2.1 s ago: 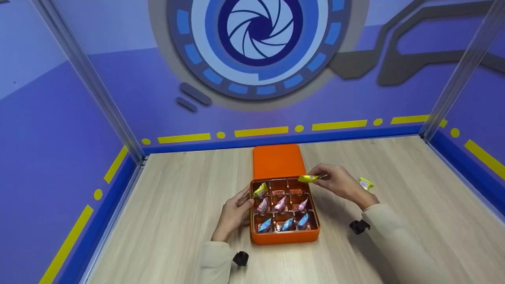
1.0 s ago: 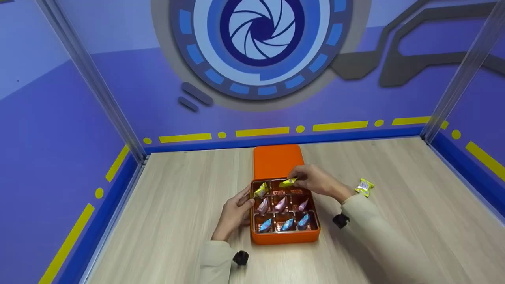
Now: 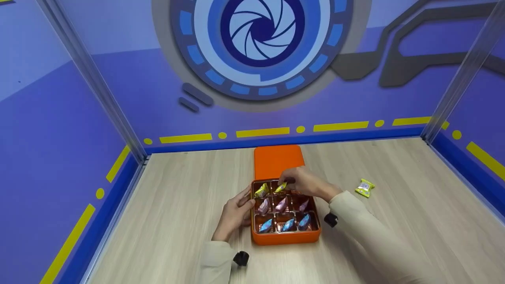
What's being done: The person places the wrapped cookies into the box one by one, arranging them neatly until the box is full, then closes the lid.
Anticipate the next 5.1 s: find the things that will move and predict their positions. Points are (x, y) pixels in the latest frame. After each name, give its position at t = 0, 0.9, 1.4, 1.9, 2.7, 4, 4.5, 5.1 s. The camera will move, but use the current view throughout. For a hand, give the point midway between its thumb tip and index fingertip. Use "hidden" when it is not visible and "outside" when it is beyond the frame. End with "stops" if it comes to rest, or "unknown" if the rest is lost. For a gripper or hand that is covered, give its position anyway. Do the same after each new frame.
right hand: (284, 189) (283, 189) (287, 187) (293, 186) (306, 185) (333, 187) (346, 187) (360, 188)

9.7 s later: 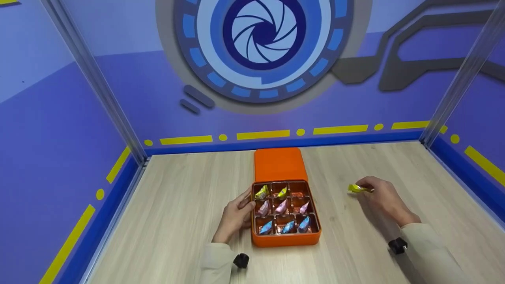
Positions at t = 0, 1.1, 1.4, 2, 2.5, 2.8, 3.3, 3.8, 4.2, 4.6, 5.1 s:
yellow wrapped cookie: (358, 189) (342, 185) (337, 184) (328, 183) (322, 182) (318, 182) (310, 184) (303, 185) (302, 187) stops
right hand: (361, 192) (345, 189) (340, 188) (331, 186) (325, 186) (321, 186) (312, 187) (306, 188) (304, 190) stops

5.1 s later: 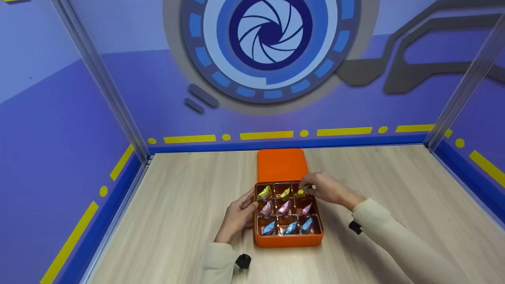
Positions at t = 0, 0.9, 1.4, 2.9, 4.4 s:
left hand: (259, 197) (262, 199) (257, 179) (269, 174) (265, 165)
right hand: (304, 192) (306, 186) (306, 169) (301, 174) (305, 165)

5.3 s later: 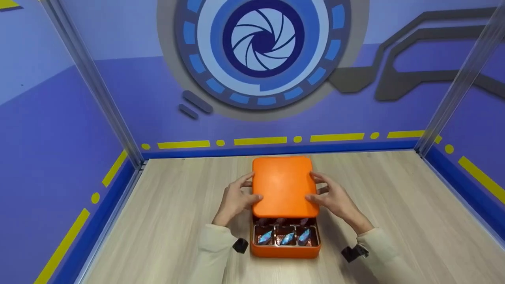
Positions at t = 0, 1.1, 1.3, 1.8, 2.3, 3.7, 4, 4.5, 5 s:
orange square tin lid: (284, 186) (284, 212) (284, 213) stops
left hand: (261, 186) (261, 211) (260, 213) (261, 216) (261, 214) (274, 207) (272, 208) (262, 207) (262, 231)
right hand: (311, 186) (311, 210) (311, 212) (311, 213) (311, 213) (299, 206) (301, 205) (307, 205) (310, 232)

